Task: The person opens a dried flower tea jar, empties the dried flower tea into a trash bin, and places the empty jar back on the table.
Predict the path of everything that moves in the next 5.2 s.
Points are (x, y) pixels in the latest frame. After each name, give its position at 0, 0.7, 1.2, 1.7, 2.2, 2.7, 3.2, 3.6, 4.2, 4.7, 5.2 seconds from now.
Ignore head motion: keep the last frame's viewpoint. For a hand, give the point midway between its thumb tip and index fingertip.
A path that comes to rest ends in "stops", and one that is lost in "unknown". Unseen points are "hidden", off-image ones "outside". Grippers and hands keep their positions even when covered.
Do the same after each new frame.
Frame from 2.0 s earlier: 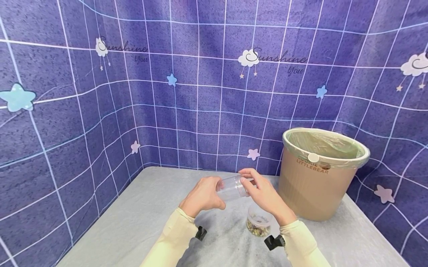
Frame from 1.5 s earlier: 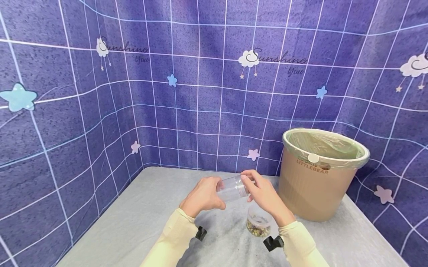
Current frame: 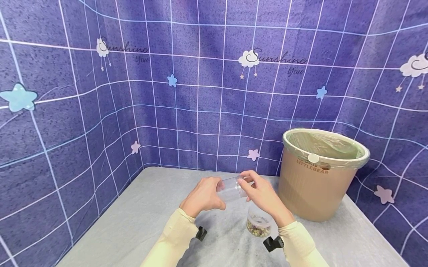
clear plastic jar: (229, 189) (228, 189) (229, 189) (228, 189) (228, 189) (228, 190) (228, 189) (228, 189) (228, 189) (225, 186) (217, 179)
left hand: (217, 198) (217, 198) (217, 198) (217, 198) (217, 198) (217, 199) (217, 199) (217, 199) (216, 199) (214, 195) (207, 190)

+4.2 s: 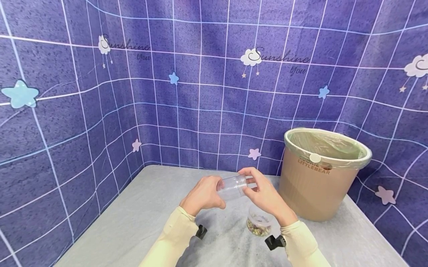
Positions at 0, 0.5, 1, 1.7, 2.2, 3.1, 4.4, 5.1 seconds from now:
clear plastic jar: (229, 188) (226, 185) (218, 178) (212, 174) (206, 172) (202, 171) stops
clear round jar lid: (243, 184) (245, 182) (242, 183) (233, 197) (229, 207) (228, 221) (229, 226) (230, 228)
left hand: (217, 198) (214, 194) (208, 189) (202, 185) (197, 183) (193, 182) stops
right hand: (237, 181) (239, 179) (236, 182) (226, 197) (222, 206) (217, 221) (218, 228) (217, 229)

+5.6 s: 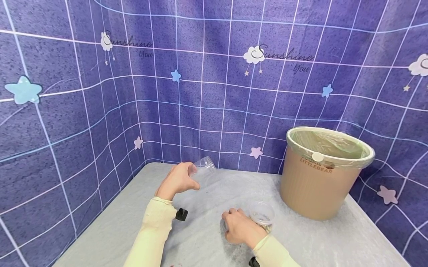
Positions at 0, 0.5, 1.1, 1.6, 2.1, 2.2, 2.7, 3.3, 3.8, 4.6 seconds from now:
clear plastic jar: (202, 169) (202, 169) (202, 169) (202, 169) (202, 168) (201, 167) (202, 164) (205, 161) (213, 148) (227, 145)
left hand: (192, 180) (192, 180) (192, 180) (192, 179) (191, 178) (192, 178) (192, 176) (194, 171) (202, 158) (216, 154)
right hand: (219, 227) (219, 227) (219, 224) (221, 213) (224, 201) (226, 199) (248, 171) (299, 145) (330, 145) (339, 160)

